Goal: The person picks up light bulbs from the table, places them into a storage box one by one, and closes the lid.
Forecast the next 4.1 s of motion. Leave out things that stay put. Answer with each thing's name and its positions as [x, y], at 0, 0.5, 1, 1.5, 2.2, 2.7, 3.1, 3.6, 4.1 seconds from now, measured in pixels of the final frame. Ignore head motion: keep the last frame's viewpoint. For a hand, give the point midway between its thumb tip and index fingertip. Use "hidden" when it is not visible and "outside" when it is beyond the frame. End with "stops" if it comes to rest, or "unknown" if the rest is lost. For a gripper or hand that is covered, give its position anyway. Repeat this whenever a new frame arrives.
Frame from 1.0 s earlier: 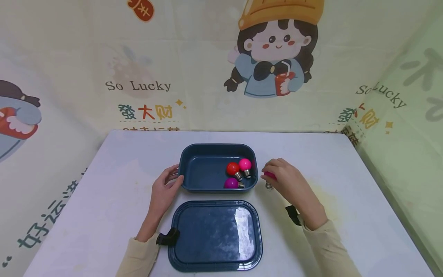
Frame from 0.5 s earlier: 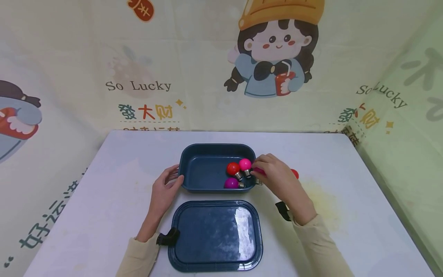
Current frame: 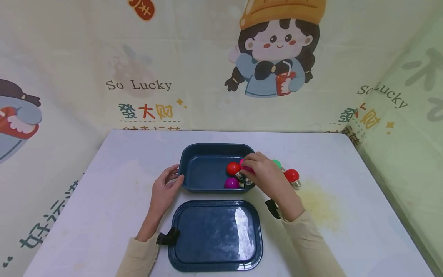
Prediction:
purple light bulb: [248, 172] [237, 171] [225, 172] [220, 174] [217, 175] [216, 176] [216, 176] [218, 176] [220, 177]
right hand: [241, 173] [230, 173] [218, 174] [213, 176] [210, 178] [210, 179] [210, 179] [210, 178] [217, 175]

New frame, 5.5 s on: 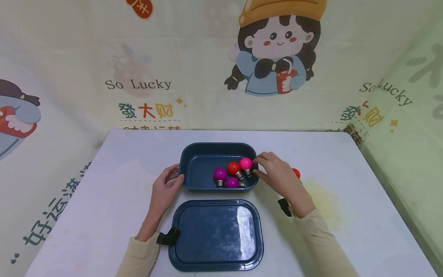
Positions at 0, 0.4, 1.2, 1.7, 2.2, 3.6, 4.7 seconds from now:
red light bulb: [296, 174] [296, 174] [296, 174] [296, 174] [292, 175] [281, 162] [256, 156]
right hand: [254, 170] [265, 170] [281, 172] [289, 175] [291, 178] [280, 166] [254, 159]

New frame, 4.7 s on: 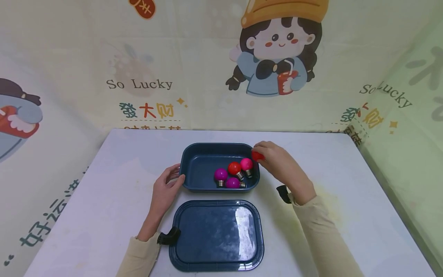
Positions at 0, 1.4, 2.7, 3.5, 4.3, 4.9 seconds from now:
red light bulb: [258, 157] [233, 156] [221, 158] [220, 160] [220, 158] [224, 157]
right hand: [255, 159] [230, 161] [218, 161] [218, 162] [219, 160] [225, 159]

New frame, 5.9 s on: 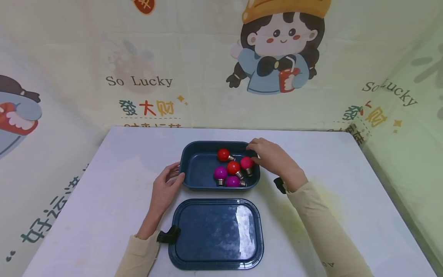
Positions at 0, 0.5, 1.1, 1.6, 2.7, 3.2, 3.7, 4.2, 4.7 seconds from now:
green light bulb: [275, 164] [275, 164] [275, 164] [275, 165] [270, 158] [262, 149] [252, 146] [238, 146] [227, 148]
right hand: [251, 157] [259, 160] [269, 164] [274, 167] [268, 160] [260, 154] [250, 150] [236, 151] [224, 152]

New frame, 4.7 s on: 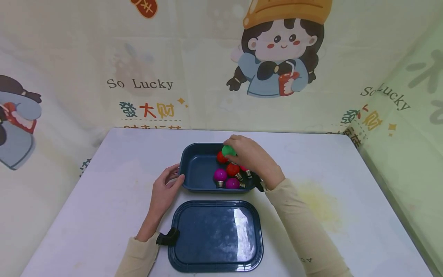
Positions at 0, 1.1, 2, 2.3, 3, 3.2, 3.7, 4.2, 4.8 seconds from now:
green light bulb: [229, 152] [212, 158] [207, 162] [207, 162] [206, 166] stops
right hand: [225, 155] [207, 159] [202, 163] [202, 163] [202, 167] [202, 167] [200, 163] [205, 162] [220, 164]

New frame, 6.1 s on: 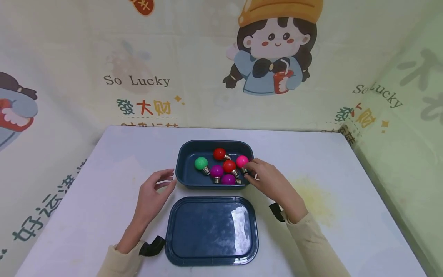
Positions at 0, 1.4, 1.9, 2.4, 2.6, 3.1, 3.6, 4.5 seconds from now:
dark blue box lid: [212, 231] [212, 231] [212, 230] [214, 229] [214, 229] [216, 224] [217, 223] [220, 223]
left hand: [172, 177] [170, 203] [171, 210] [172, 211] [171, 211] [171, 205] [173, 205] [175, 212]
right hand: [245, 177] [251, 204] [250, 207] [252, 205] [252, 203] [255, 201] [258, 205] [261, 206]

